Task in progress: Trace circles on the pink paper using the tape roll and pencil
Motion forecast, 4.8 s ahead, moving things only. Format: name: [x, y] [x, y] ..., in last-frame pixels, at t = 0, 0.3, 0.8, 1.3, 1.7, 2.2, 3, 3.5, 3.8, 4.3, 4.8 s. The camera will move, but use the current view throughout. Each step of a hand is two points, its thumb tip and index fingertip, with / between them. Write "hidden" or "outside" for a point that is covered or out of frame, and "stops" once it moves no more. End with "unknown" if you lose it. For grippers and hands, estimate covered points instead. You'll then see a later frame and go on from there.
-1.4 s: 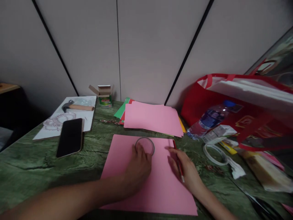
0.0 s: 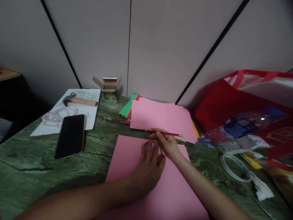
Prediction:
red pencil: [165, 133] [164, 132] [148, 130] [143, 130] [139, 132] [145, 127] [164, 125] [176, 136] [178, 140] [188, 170] [185, 191]
left hand: [158, 167]/[163, 155] [158, 166]/[161, 155] [157, 167]/[162, 155] [155, 166]/[162, 156] [154, 167]/[162, 157] [156, 167]/[162, 155] [154, 166]/[161, 155] [150, 158]/[159, 158] unknown
right hand: [157, 131]/[153, 131] [156, 130]/[151, 130] [143, 134]/[142, 141] [139, 136]/[140, 141] [137, 139]/[138, 142] [141, 133]/[142, 137] [158, 130]/[158, 134] [169, 139]/[168, 144] [171, 142]/[167, 143] [175, 165]/[170, 160] [170, 183]/[164, 173]

